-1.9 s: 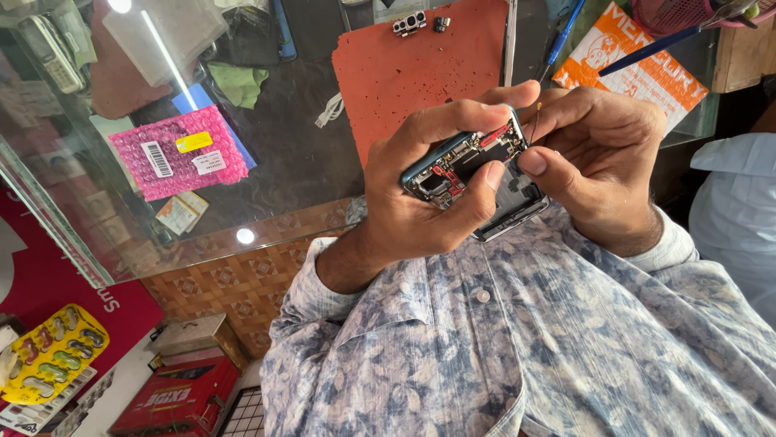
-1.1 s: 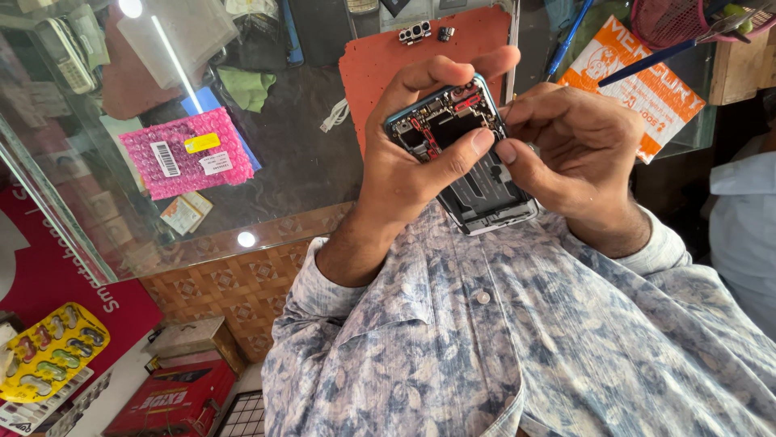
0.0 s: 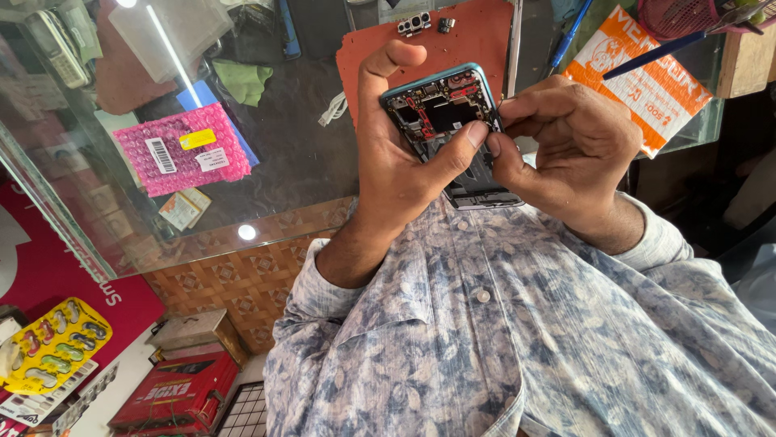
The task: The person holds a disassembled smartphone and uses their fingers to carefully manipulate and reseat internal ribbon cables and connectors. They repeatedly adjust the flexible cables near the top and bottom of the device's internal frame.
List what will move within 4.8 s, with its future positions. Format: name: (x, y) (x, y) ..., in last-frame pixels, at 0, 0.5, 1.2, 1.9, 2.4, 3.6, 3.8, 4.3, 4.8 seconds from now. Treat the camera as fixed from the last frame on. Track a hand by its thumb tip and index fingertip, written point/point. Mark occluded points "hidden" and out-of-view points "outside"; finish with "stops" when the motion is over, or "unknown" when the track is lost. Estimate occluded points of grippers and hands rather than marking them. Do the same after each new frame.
disassembled teal smartphone: (453, 134) (454, 134) (468, 149) (476, 154) (484, 157) (480, 151) (479, 149) (485, 148) (477, 145)
left hand: (475, 128)/(419, 62) (483, 134)/(422, 82) (493, 155)/(447, 115) (502, 156)/(459, 128) (508, 157)/(471, 138) (505, 154)/(462, 126) (505, 150)/(464, 122) (504, 144)/(469, 124) (500, 146)/(458, 112)
right hand: (495, 140)/(513, 104) (499, 137)/(517, 103) (517, 138)/(535, 114) (519, 141)/(537, 112) (523, 138)/(540, 111) (521, 136)/(536, 108) (519, 131)/(539, 107) (522, 123)/(539, 104) (519, 120)/(534, 104)

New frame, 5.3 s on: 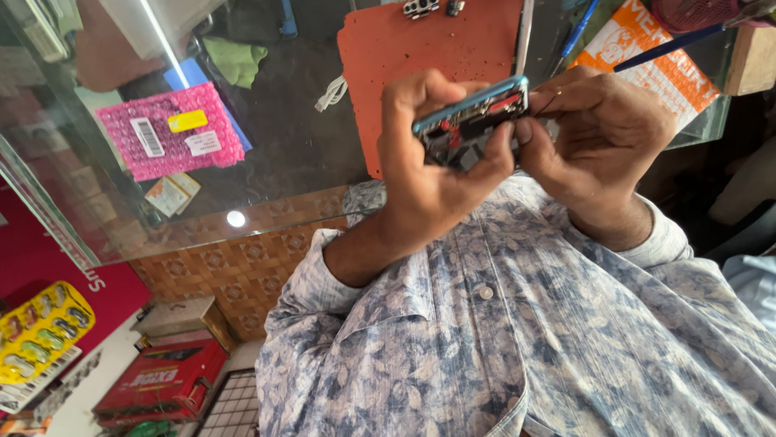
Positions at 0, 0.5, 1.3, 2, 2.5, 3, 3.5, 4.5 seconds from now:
disassembled teal smartphone: (472, 125) (465, 117) (436, 143) (445, 139) (440, 142) (454, 156) (463, 171) (466, 178)
left hand: (508, 133)/(455, 95) (481, 100)/(430, 67) (450, 122)/(408, 92) (453, 137)/(422, 102) (460, 140)/(419, 107) (467, 155)/(429, 113) (481, 175)/(447, 139) (484, 184)/(443, 149)
right hand: (527, 119)/(546, 108) (497, 93)/(508, 78) (464, 128)/(470, 116) (474, 128)/(486, 116) (475, 133)/(488, 131) (494, 141)/(500, 121) (504, 159)/(516, 133) (507, 174)/(522, 145)

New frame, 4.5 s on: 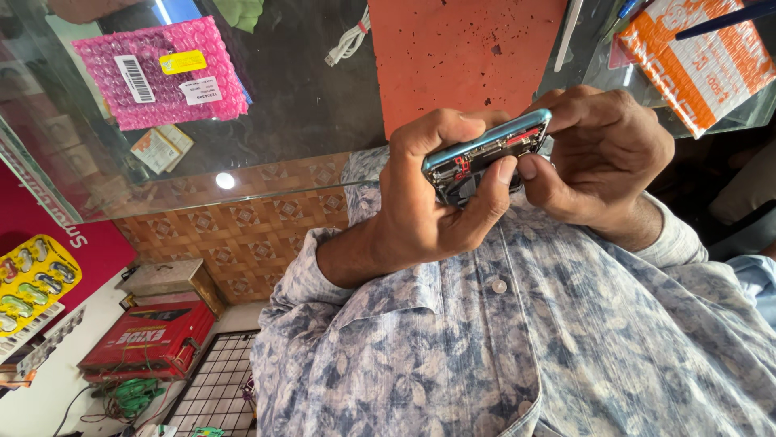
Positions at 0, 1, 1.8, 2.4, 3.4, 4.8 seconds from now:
disassembled teal smartphone: (485, 157) (506, 167) (506, 135) (513, 132) (512, 123) (503, 158)
left hand: (506, 166)/(466, 122) (524, 169)/(495, 147) (449, 176)/(478, 56) (464, 168)/(486, 65) (471, 154)/(476, 68) (522, 163)/(494, 133)
right hand: (530, 155)/(551, 123) (534, 156)/(557, 121) (538, 103)/(546, 75) (549, 94)/(556, 71) (555, 102)/(574, 72) (538, 149)/(560, 115)

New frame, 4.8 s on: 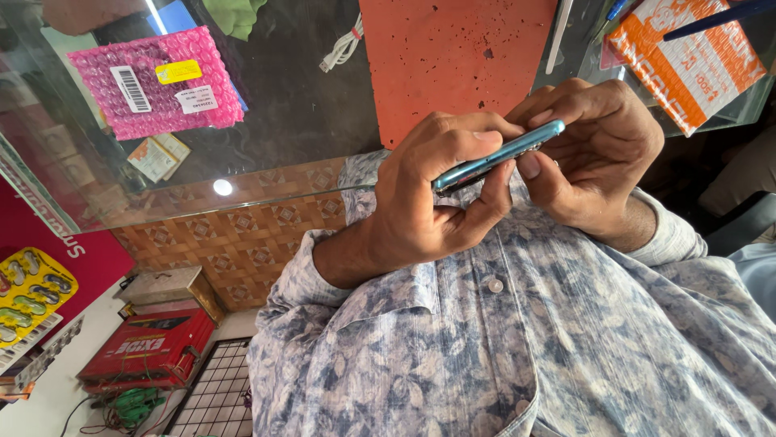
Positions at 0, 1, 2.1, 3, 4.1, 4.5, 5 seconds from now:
disassembled teal smartphone: (495, 160) (512, 163) (474, 143) (475, 143) (479, 135) (475, 142) (477, 132)
left hand: (513, 165)/(484, 136) (526, 168)/(501, 137) (506, 155)/(460, 100) (509, 154)/(460, 101) (505, 121)/(455, 79) (502, 125)/(457, 84) (509, 128)/(461, 87)
right hand: (530, 150)/(550, 116) (535, 151)/(557, 112) (535, 148)/(544, 117) (537, 143)/(539, 112) (536, 118)/(532, 89) (528, 119)/(526, 97) (527, 114)/(529, 88)

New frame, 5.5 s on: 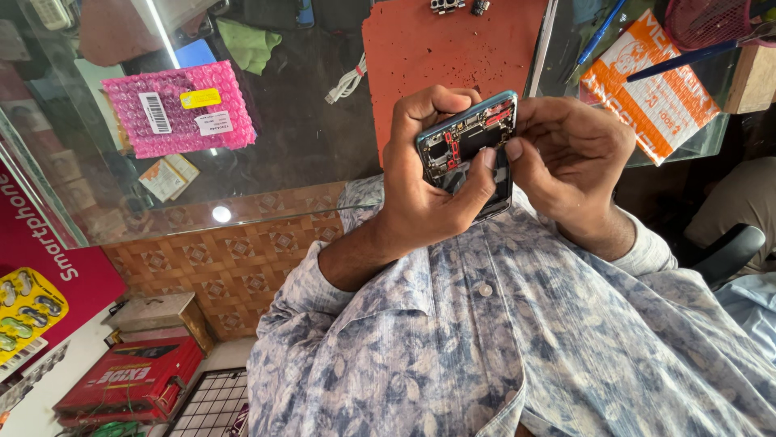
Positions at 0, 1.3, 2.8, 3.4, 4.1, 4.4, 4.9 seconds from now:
disassembled teal smartphone: (473, 152) (472, 147) (449, 148) (453, 148) (472, 144) (476, 148) (483, 155)
left hand: (488, 154)/(456, 105) (492, 156)/(461, 112) (461, 128)/(425, 81) (475, 121)/(431, 67) (469, 133)/(446, 63) (469, 142)/(456, 68) (478, 152)/(475, 87)
right hand: (513, 136)/(514, 112) (506, 145)/(512, 124) (530, 121)/(514, 80) (548, 76)/(551, 58) (502, 132)/(507, 126) (504, 129)/(510, 132) (502, 126)/(520, 141)

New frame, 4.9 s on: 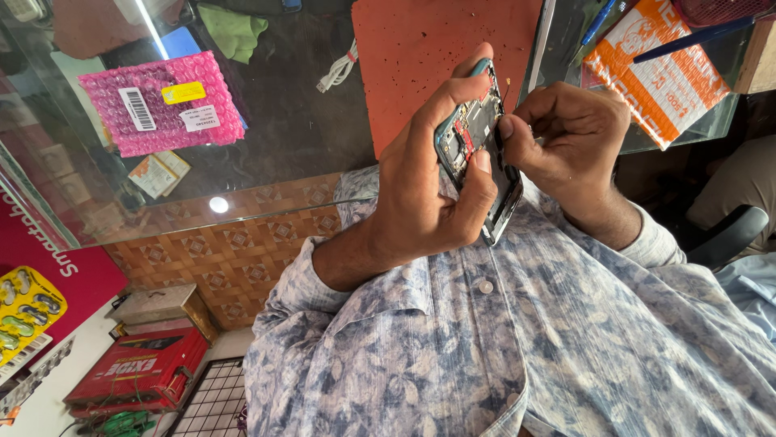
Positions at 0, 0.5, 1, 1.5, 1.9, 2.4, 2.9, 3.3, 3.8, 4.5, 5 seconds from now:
disassembled teal smartphone: (481, 149) (476, 156) (472, 157) (474, 157) (494, 169) (490, 169) (487, 168) (490, 166) (490, 157) (497, 169) (498, 164)
left hand: (475, 148)/(471, 80) (488, 148)/(460, 85) (483, 135)/(451, 82) (487, 134)/(456, 82) (478, 151)/(471, 76) (472, 143)/(460, 67) (477, 128)/(483, 64) (484, 99)/(478, 93) (482, 99)/(469, 95) (504, 105)/(499, 91) (512, 127)/(507, 114)
right hand: (501, 117)/(520, 133) (516, 125)/(534, 139) (519, 143)/(530, 140) (517, 132)/(532, 132) (519, 128)/(518, 133) (517, 128)/(515, 135) (510, 128)/(513, 131) (515, 125)/(519, 128) (523, 123)/(521, 106) (511, 112)/(537, 120) (516, 123)/(548, 133)

